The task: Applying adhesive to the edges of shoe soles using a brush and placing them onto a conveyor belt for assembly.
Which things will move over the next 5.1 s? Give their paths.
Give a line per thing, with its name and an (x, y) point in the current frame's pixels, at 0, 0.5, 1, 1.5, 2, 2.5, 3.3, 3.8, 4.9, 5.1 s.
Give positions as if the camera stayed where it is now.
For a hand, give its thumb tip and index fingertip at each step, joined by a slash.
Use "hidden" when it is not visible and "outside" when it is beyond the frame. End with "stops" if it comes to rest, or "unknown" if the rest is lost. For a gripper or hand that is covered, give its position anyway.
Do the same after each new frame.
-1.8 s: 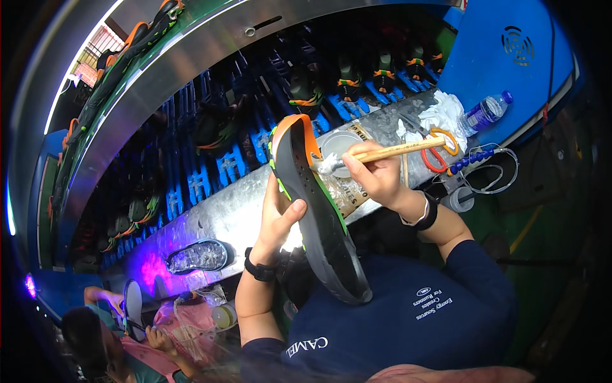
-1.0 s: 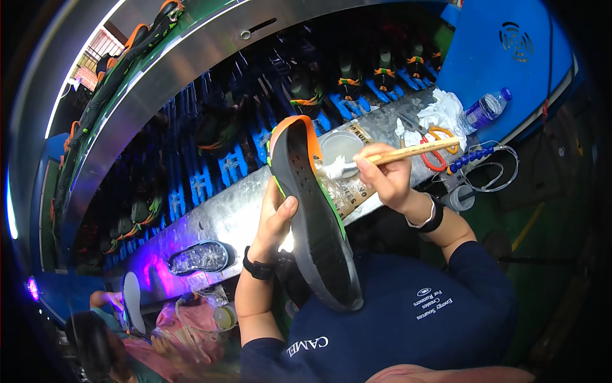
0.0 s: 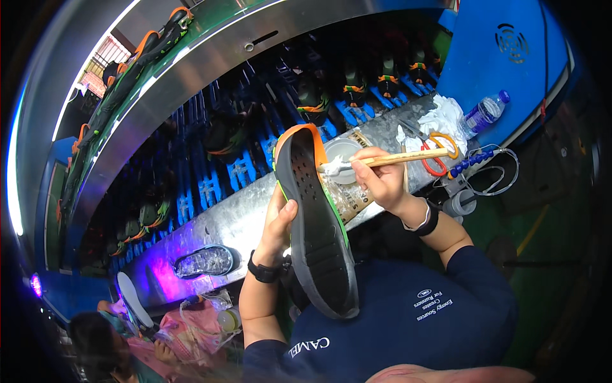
wooden-handled glue brush: (390, 159) (401, 141) (475, 166) (475, 161) (478, 157) (470, 146) (479, 166) (471, 163) (382, 145) (384, 143)
black shoe sole with orange heel: (314, 220) (309, 214) outside outside outside outside outside outside hidden hidden
black shoe sole with orange heel: (164, 38) (164, 38) (164, 38) (164, 38) (164, 38) (173, 29) (201, 26) (171, 34) (278, 250) (287, 245)
left hand: (294, 202)/(300, 172) (281, 187)/(303, 176) outside outside outside (201, 17)/(161, 26) (217, 18)/(186, 14) (190, 2)/(183, 3) (255, 221)/(286, 210) (265, 218)/(297, 208)
right hand: (358, 166)/(356, 165) (371, 149)/(369, 148) (450, 162)/(446, 162) (455, 157)/(452, 156) (462, 150)/(458, 149) (456, 142)/(450, 142) (461, 162)/(456, 160) (443, 162)/(441, 161) (361, 160)/(362, 158) (361, 160)/(361, 157)

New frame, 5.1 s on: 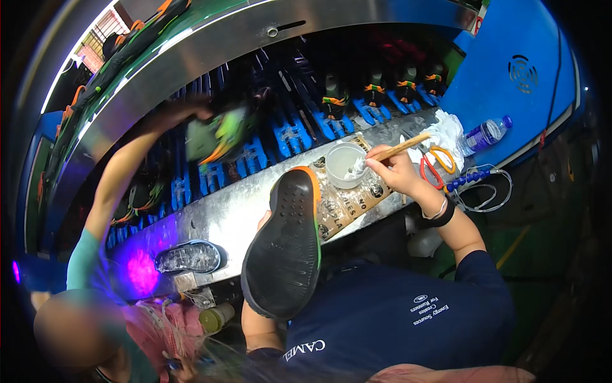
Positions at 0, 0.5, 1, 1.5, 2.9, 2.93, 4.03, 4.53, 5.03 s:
wooden-handled glue brush: (392, 151) (387, 169) (382, 174) (389, 178) (391, 174) (391, 176) (386, 218) (395, 181) (388, 176)
black shoe sole with orange heel: (285, 241) (306, 255) (307, 256) (312, 253) (317, 242) (317, 242) (301, 219) (300, 224) (301, 226)
left hand: (270, 212)/(303, 205) (296, 211)/(325, 205) (298, 212)/(324, 206) (296, 215)/(316, 207) (304, 215)/(304, 188) (304, 214)/(303, 187) (289, 204)/(273, 167) (289, 212)/(274, 167) (289, 218)/(277, 175)
right hand: (369, 165)/(368, 161) (356, 177)/(355, 170) (350, 179)/(351, 173) (356, 193)/(357, 191) (355, 183)/(356, 180) (355, 186)/(356, 184) (343, 224)/(347, 221) (352, 192)/(352, 191) (343, 187)/(344, 184)

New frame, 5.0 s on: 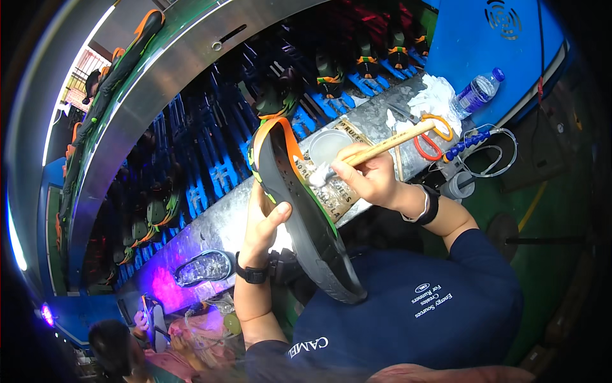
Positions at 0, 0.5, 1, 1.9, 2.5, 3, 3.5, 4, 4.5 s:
wooden-handled glue brush: (378, 149) (381, 173) (396, 198) (438, 127) (472, 134) (479, 143) (483, 142) (476, 137) (473, 137)
black shoe sole with orange heel: (302, 211) (299, 213) (296, 212) (305, 172) (219, 46) outside outside outside outside
black shoe sole with orange heel: (134, 52) (134, 52) (134, 52) (134, 52) (134, 52) (134, 52) (140, 43) (146, 34) (126, 43)
left hand: (287, 205)/(274, 166) (284, 205)/(272, 166) (278, 203)/(262, 165) (306, 157)/(297, 118) (215, 27)/(194, 17) (258, 4)/(234, 11) outside (149, 35)/(122, 50) (112, 43)/(89, 46)
right hand: (335, 167)/(336, 164) (341, 192)/(340, 189) (358, 220)/(360, 219) (410, 125)/(406, 123) (451, 130)/(444, 130) (465, 138)/(460, 137) (467, 135)/(463, 136) (468, 132)/(462, 131) (462, 132)/(457, 131)

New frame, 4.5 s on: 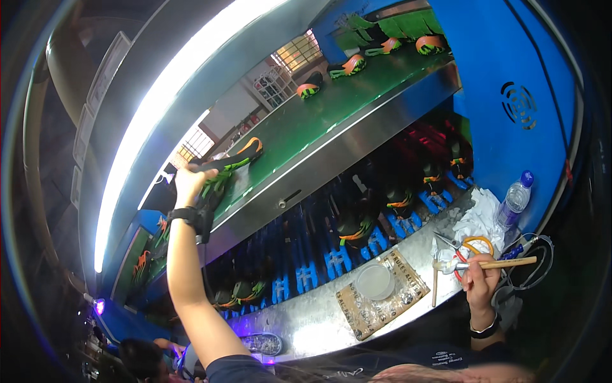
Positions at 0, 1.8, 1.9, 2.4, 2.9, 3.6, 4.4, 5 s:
wooden-handled glue brush: (488, 264) (477, 271) (477, 272) (448, 260) (400, 262) (380, 296) (371, 313) (373, 317)
black shoe sole with orange heel: (225, 165) (239, 147) (240, 146) (229, 253) (320, 348) (284, 293) (276, 295) (271, 295)
left hand: (212, 175)/(194, 167) (243, 151)/(236, 147) (241, 149)/(233, 147) (188, 237)/(217, 216) (298, 340)/(331, 335) (302, 329)/(294, 307) (306, 332)/(296, 315) (305, 333)/(297, 319)
right hand: (475, 263)/(472, 261) (457, 270)/(454, 271) (457, 271)/(454, 272) (417, 270)/(418, 271) (383, 274)/(387, 271) (356, 308)/(356, 305) (344, 322)/(345, 320) (348, 323)/(346, 320)

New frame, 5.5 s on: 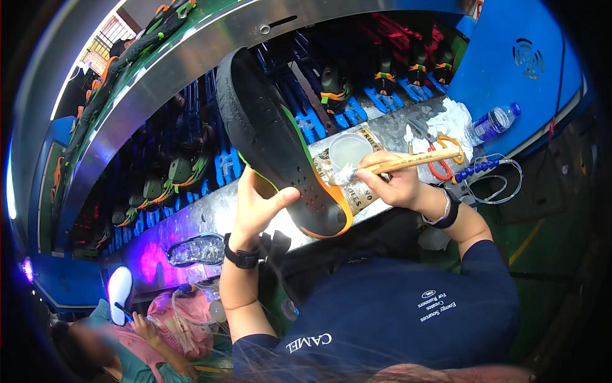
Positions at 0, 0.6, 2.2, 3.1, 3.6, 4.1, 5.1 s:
wooden-handled glue brush: (400, 164) (395, 175) (544, 192) (512, 166) (500, 162) (457, 153) (388, 152)
black shoe sole with orange heel: (279, 144) (292, 147) outside outside outside outside hidden
black shoe sole with orange heel: (168, 23) (168, 23) (168, 23) (160, 16) (181, 38) (149, 119) (278, 234)
left hand: (298, 192)/(280, 151) (308, 188)/(293, 152) outside (160, 27)/(133, 25) (197, 6)/(163, 14) (121, 69)/(179, 61) (253, 218)/(289, 205)
right hand: (363, 175)/(363, 170) (352, 177)/(354, 171) (534, 175)/(534, 168) (498, 154)/(498, 151) (484, 152)/(484, 149) (429, 155)/(429, 151) (368, 166)/(368, 162)

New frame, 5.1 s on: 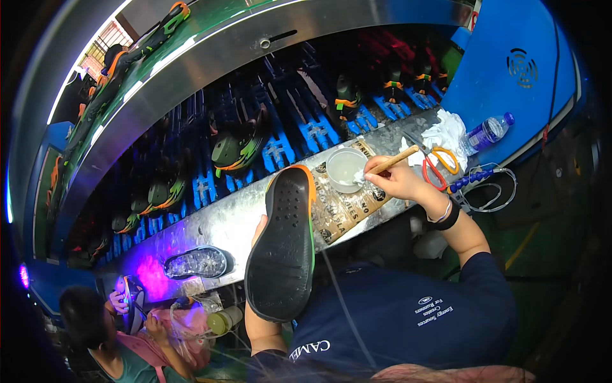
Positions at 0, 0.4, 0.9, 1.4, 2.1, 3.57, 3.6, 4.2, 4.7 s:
wooden-handled glue brush: (388, 163) (398, 156) (389, 168) (389, 167) (394, 180) (395, 226) (395, 228) (402, 163) (390, 173)
black shoe sole with orange heel: (284, 243) (294, 242) (303, 254) (302, 253) (308, 250) (304, 240) (304, 240) (302, 244) (311, 242)
left hand: (260, 228)/(295, 214) (276, 217)/(305, 205) (289, 227)/(315, 214) (290, 215)/(313, 201) (291, 212)/(310, 197) (297, 202)/(294, 171) (298, 201)/(293, 171) (296, 208)/(295, 170) (302, 208)/(294, 171)
right hand: (369, 177)/(369, 173) (369, 171)/(370, 169) (354, 174)/(355, 167) (357, 172)/(358, 167) (357, 192)/(358, 190) (355, 245)/(353, 238) (355, 248)/(353, 242) (363, 174)/(362, 167) (347, 178)/(348, 177)

